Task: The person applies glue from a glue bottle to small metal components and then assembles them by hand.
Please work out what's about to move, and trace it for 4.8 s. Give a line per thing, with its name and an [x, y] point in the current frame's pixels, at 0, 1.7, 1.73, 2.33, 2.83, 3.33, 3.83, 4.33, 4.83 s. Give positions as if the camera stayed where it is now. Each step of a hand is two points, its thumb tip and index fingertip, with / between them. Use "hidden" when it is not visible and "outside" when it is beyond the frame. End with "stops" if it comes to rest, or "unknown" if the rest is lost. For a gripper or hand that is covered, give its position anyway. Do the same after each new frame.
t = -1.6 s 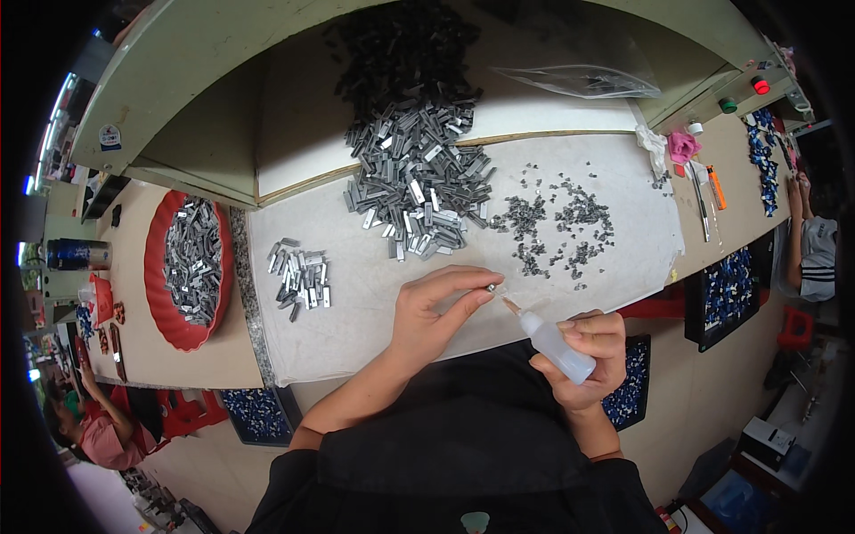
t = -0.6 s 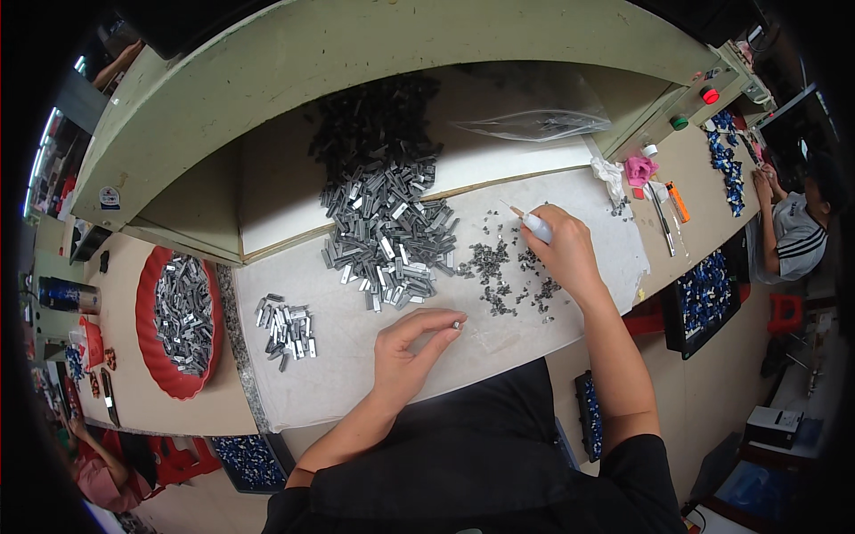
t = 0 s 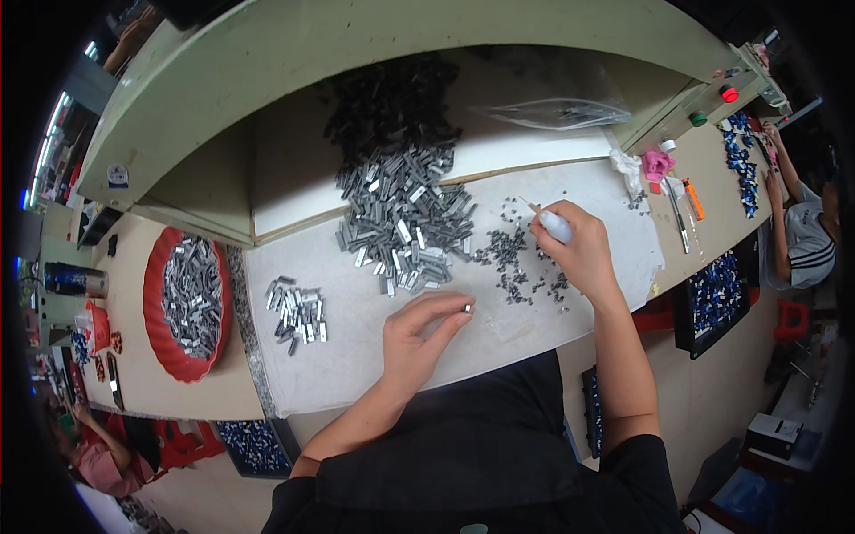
translucent glue bottle: [554, 226] [514, 297] [514, 297] [504, 301] [509, 293] [521, 305] [529, 295] [530, 303] [537, 313]
left hand: [458, 318]/[463, 303] [458, 311]/[462, 297] [458, 311]/[464, 297] [454, 313]/[457, 301] [453, 305]/[459, 293] [473, 306]/[475, 292] [479, 302]/[480, 286] [483, 306]/[488, 289] [487, 318]/[493, 299]
right hand: [538, 236]/[542, 229] [480, 305]/[482, 301] [480, 304]/[482, 301] [469, 304]/[472, 303] [473, 301]/[476, 297] [488, 299]/[494, 298] [496, 290]/[502, 289] [495, 297]/[501, 296] [501, 307]/[507, 308]

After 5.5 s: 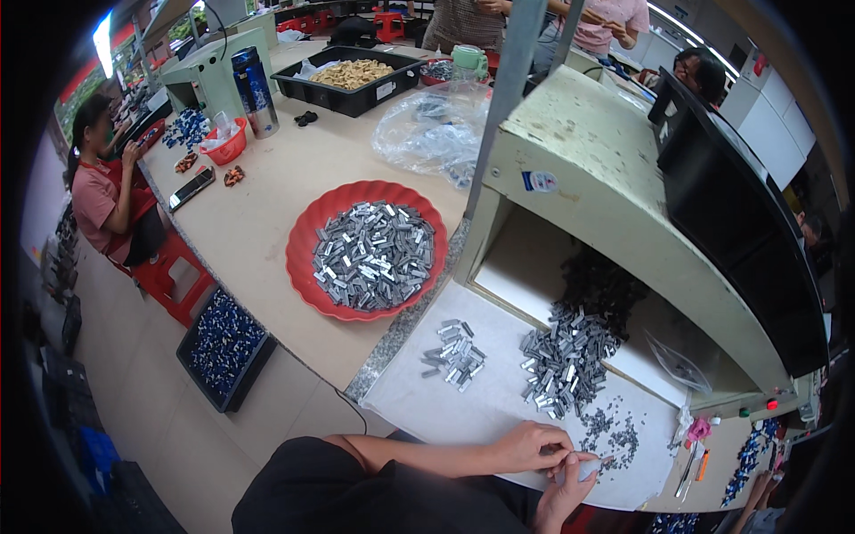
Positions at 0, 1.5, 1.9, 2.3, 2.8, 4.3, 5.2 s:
translucent glue bottle: [583, 469] [563, 474] [569, 472] [563, 480] [558, 479] [595, 490] [594, 499]
left hand: [564, 457]/[569, 450] [484, 375]/[499, 353] [482, 362]/[493, 339] [482, 358]/[495, 335] [520, 339]/[518, 326] [545, 442]/[555, 430] [547, 449]/[557, 441]
right hand: [572, 454]/[576, 456] [550, 461]/[553, 462] [557, 459]/[559, 460] [547, 466]/[550, 469] [542, 467]/[547, 469] [582, 492]/[601, 483] [583, 500]/[603, 498]

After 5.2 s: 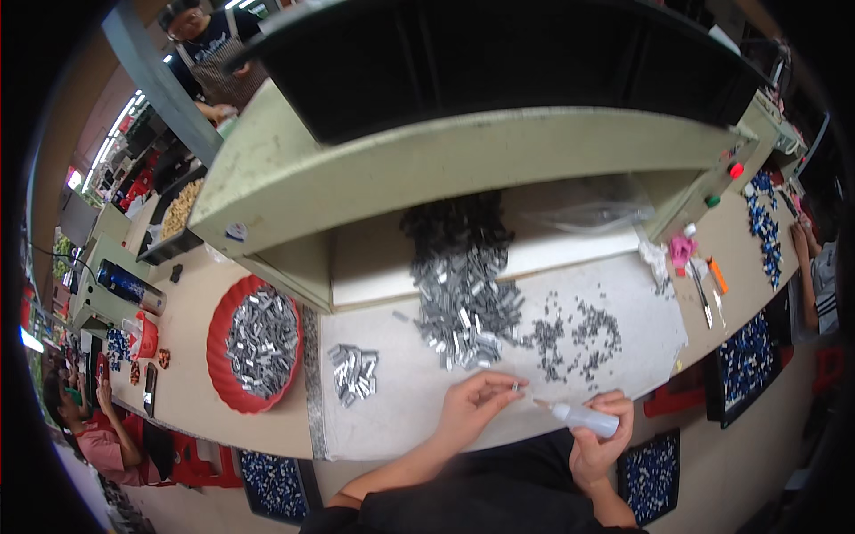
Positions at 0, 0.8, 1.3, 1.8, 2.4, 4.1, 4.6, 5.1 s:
translucent glue bottle: [586, 419] [559, 431] [557, 429] [556, 430] [618, 367] [593, 306] [581, 303] [577, 302]
right hand: [570, 430]/[601, 409] [532, 444]/[571, 424] [529, 443]/[568, 421] [530, 447]/[568, 424] [595, 372]/[621, 356] [582, 310]/[589, 302] [576, 308]/[582, 299] [571, 309]/[577, 299]

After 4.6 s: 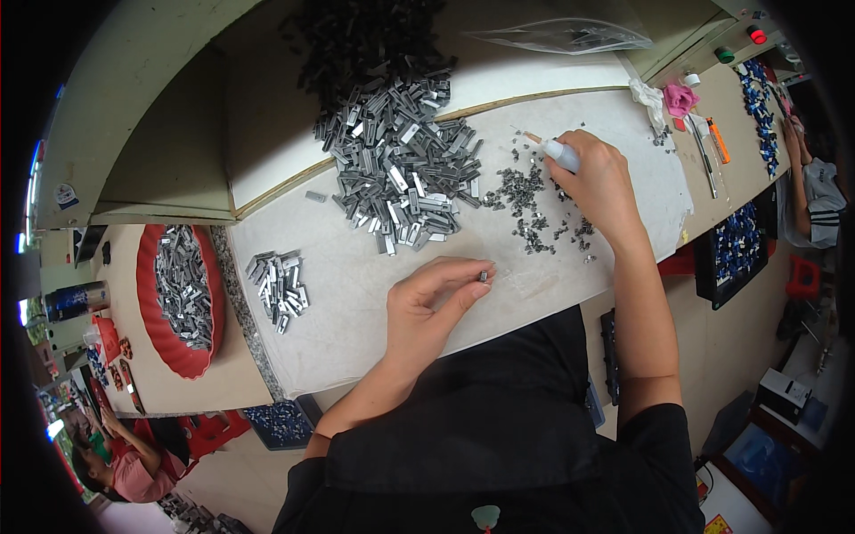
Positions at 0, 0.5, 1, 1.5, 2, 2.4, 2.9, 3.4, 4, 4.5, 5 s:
translucent glue bottle: [562, 155] [558, 153] [542, 266] [530, 270] [541, 273] [533, 268] [528, 271] [539, 278] [547, 293] [546, 284] [569, 294]
rectangular metal sleeve: [484, 276] [482, 276] [481, 275] [483, 274] [480, 271] [480, 275] [480, 278] [394, 281] [315, 283] stops
rectangular metal sleeve: [315, 196] [315, 196] [315, 196] [315, 196] [315, 196] [315, 196] [315, 196] [315, 196] [319, 212] [484, 298] [468, 275]
right hand: [556, 161]/[563, 150] [550, 162]/[556, 149] [507, 271]/[510, 258] [500, 278]/[504, 264] [501, 275]/[505, 262] [494, 274]/[496, 271] [492, 279]/[494, 276] [498, 283]/[508, 276] [510, 300]/[517, 293] [508, 294]/[514, 288] [554, 309]/[560, 279]

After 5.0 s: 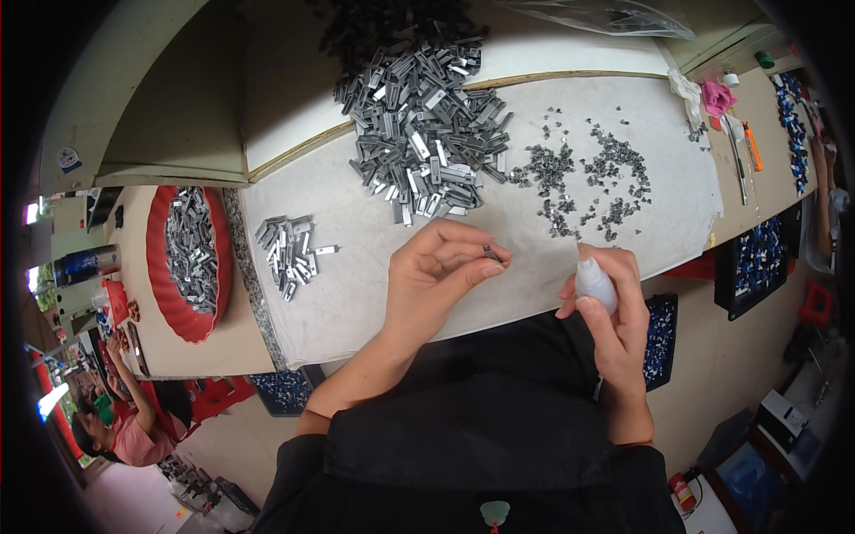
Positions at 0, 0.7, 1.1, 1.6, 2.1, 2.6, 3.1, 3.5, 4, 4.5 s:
translucent glue bottle: [594, 284] [580, 326] [577, 325] [613, 311] [611, 122] [589, 132] [586, 129] [583, 131] [548, 242] [540, 247]
right hand: [577, 299]/[587, 267] [544, 339]/[595, 312] [539, 339]/[590, 310] [575, 330]/[628, 297] [591, 127]/[596, 118] [581, 142]/[589, 134] [576, 139]/[577, 125] [573, 139]/[575, 127] [525, 252]/[528, 239] [532, 260]/[530, 237]

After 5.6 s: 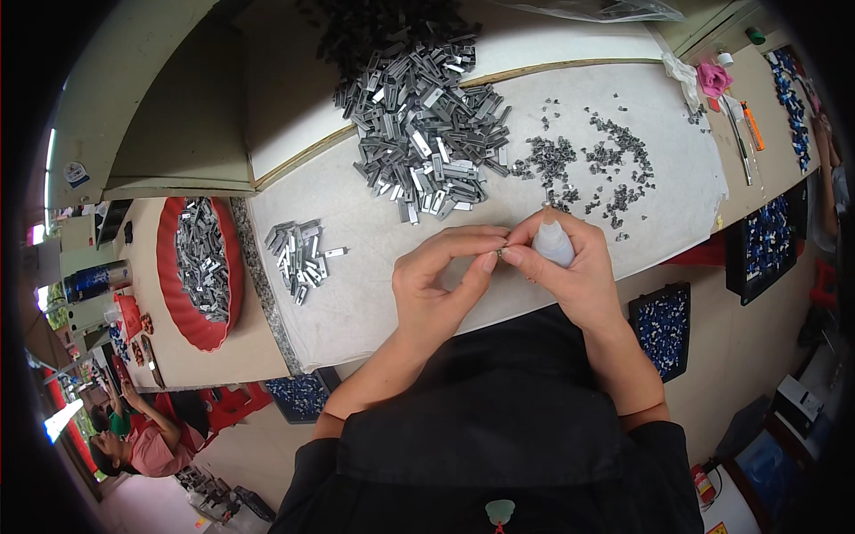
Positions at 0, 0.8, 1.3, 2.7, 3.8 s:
translucent glue bottle: [553, 243] [571, 262] [592, 263] [597, 312] [650, 229]
rectangular metal sleeve: [498, 251] [386, 251] [334, 252] stops
rectangular metal sleeve: hidden [392, 196] [437, 239] [507, 246] [499, 242]
left hand: [493, 257]/[495, 241] [382, 225]/[388, 210] [443, 251]/[446, 225] [506, 257]/[511, 231] [501, 256]/[503, 227]
right hand: [510, 252]/[514, 248] [531, 270]/[537, 259] [581, 278]/[582, 233] [560, 333]/[611, 294] [619, 242]/[652, 208]

